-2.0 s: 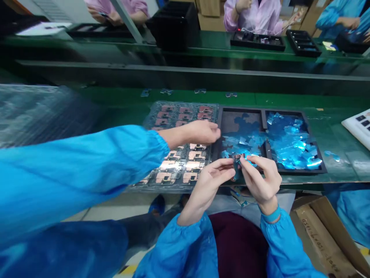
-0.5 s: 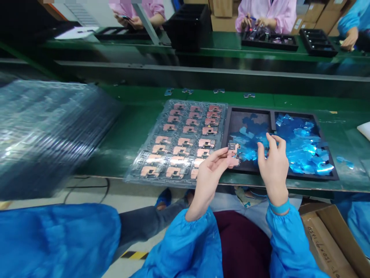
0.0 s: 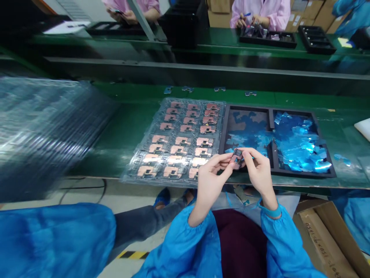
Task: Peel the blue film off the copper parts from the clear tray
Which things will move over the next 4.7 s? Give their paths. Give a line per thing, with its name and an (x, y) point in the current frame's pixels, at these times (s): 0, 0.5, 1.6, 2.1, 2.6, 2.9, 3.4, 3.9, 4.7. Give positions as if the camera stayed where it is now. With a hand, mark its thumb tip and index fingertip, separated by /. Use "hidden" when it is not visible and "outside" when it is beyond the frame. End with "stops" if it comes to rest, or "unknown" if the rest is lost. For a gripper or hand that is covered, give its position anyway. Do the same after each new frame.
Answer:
copper part with blue film: (238, 158) (237, 162) (191, 104) hidden hidden hidden hidden hidden hidden
copper part with blue film: (251, 93) (251, 93) (251, 93) (251, 93) (251, 93) (306, 92) (293, 147) (293, 156) (258, 144)
left hand: (236, 163)/(234, 155) (239, 164)/(235, 156) (188, 103)/(187, 101) (192, 101)/(193, 102) unknown
right hand: (240, 153)/(235, 153) (240, 152)/(236, 155) (248, 156)/(244, 151) (253, 153)/(246, 151) (270, 157)/(263, 154) (288, 146)/(289, 138) (286, 148)/(274, 154) (278, 155)/(275, 147) (273, 172)/(271, 172)

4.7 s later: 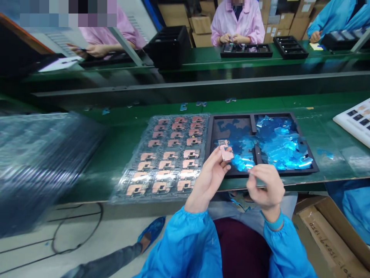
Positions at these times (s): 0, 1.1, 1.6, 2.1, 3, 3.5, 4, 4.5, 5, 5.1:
copper part with blue film: (226, 151) (199, 156) (179, 129) hidden hidden hidden hidden hidden hidden hidden
copper part with blue film: (231, 100) (231, 100) (231, 100) (231, 100) (255, 96) (231, 161) (221, 166) (219, 173) (207, 163) (205, 161)
left hand: (224, 150)/(225, 147) (192, 152)/(183, 149) (180, 130)/(181, 128) (178, 141)/(183, 138) (252, 106)/(249, 107) (232, 172)/(231, 171) (229, 175)/(227, 167) (226, 175)/(228, 166) (217, 163)/(220, 159) (214, 161)/(217, 157)
right hand: (251, 175)/(247, 175) (237, 160)/(228, 153) (238, 164)/(231, 162) (241, 162)/(234, 161) (262, 155)/(255, 150) (235, 166)/(236, 165) (238, 166)/(234, 158) (236, 173)/(229, 171) (233, 186)/(220, 185) (234, 188)/(221, 187)

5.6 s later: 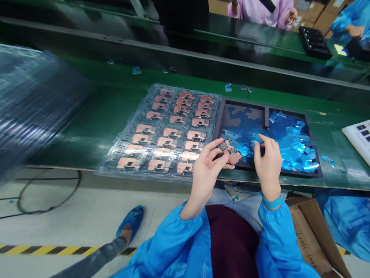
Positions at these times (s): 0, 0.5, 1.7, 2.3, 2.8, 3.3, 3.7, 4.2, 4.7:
copper part with blue film: (230, 151) (229, 159) (180, 112) hidden hidden hidden hidden hidden hidden
copper part with blue film: (247, 89) (247, 89) (247, 89) (247, 89) (261, 99) (275, 110) (237, 157) (242, 165) (243, 169)
left hand: (229, 155)/(223, 141) (229, 155)/(221, 152) (182, 114)/(187, 113) (188, 113)/(193, 111) (271, 100)/(271, 93) (269, 119)/(266, 120) (235, 163)/(232, 161) (237, 169)/(235, 168) (236, 170)/(236, 163)
right hand: (260, 143)/(258, 137) (236, 159)/(231, 157) (252, 163)/(244, 158) (254, 164)/(245, 160) (268, 164)/(257, 161) (274, 153)/(278, 141) (234, 160)/(232, 160) (250, 157)/(237, 160) (244, 166)/(239, 163)

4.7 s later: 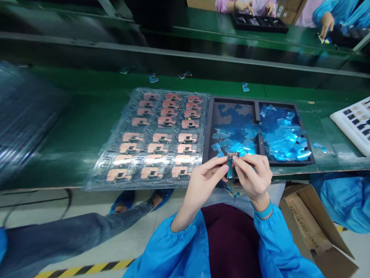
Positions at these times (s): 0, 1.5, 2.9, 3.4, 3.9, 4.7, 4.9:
copper part with blue film: (232, 164) (188, 152) hidden hidden hidden hidden hidden
copper part with blue film: (246, 87) (246, 87) (246, 87) (260, 90) (242, 147) (229, 159) (228, 166)
left hand: (230, 167)/(230, 160) (187, 152)/(185, 148) (254, 97)/(256, 96) (271, 87)/(268, 82) (245, 147)/(245, 142) (229, 165)/(229, 157) (227, 168)/(225, 159)
right hand: (238, 162)/(232, 159) (232, 155)/(224, 155) (255, 162)/(244, 161) (262, 158)/(251, 158) (248, 148)/(250, 143) (236, 159)/(231, 153) (236, 162)/(229, 159)

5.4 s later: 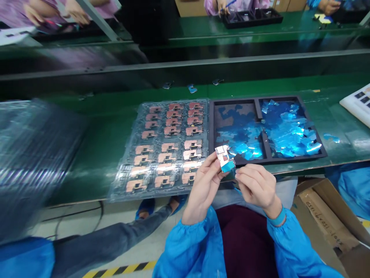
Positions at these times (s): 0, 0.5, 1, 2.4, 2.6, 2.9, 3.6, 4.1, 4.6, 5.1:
copper part with blue film: (225, 158) (219, 155) (224, 158) (195, 165) hidden hidden hidden hidden hidden hidden
copper part with blue film: (218, 81) (218, 81) (218, 81) (218, 81) (218, 81) (232, 98) (263, 134) (253, 150) (252, 160) (242, 155)
left hand: (222, 159)/(221, 152) (216, 156)/(208, 147) (219, 157)/(214, 153) (192, 164)/(197, 162) (217, 104)/(218, 107) (241, 81)/(239, 78) (253, 148)/(249, 144) (243, 159)/(240, 155) (242, 163)/(241, 155) (235, 158)/(232, 152)
right hand: (239, 180)/(230, 181) (248, 139)/(246, 132) (229, 159)/(228, 159) (245, 163)/(238, 162) (254, 161)/(246, 160) (257, 161)/(249, 160) (256, 141)/(255, 140) (259, 150)/(252, 144) (252, 158)/(246, 151) (246, 171)/(237, 171)

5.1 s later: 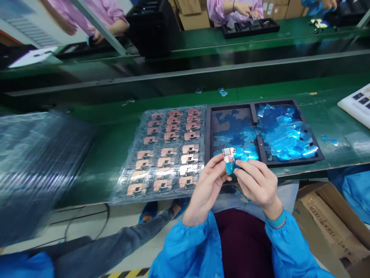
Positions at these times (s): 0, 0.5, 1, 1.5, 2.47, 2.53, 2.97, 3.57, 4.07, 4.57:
copper part with blue film: (229, 160) (213, 152) (212, 170) (187, 180) hidden hidden hidden hidden hidden hidden
copper part with blue film: (223, 92) (223, 92) (223, 92) (223, 92) (238, 89) (238, 89) (238, 86) (247, 154) (241, 163) (239, 167)
left hand: (227, 162)/(225, 157) (211, 154)/(206, 149) (208, 167)/(207, 166) (186, 176)/(192, 178) (242, 92)/(238, 86) unknown
right hand: (238, 175)/(229, 175) (251, 151)/(248, 146) (226, 171)/(222, 173) (236, 167)/(230, 169) (257, 159)/(249, 158) (257, 158)/(249, 158) (262, 153)/(254, 152) (247, 153)/(246, 153) (256, 154)/(246, 155) (250, 159)/(245, 158)

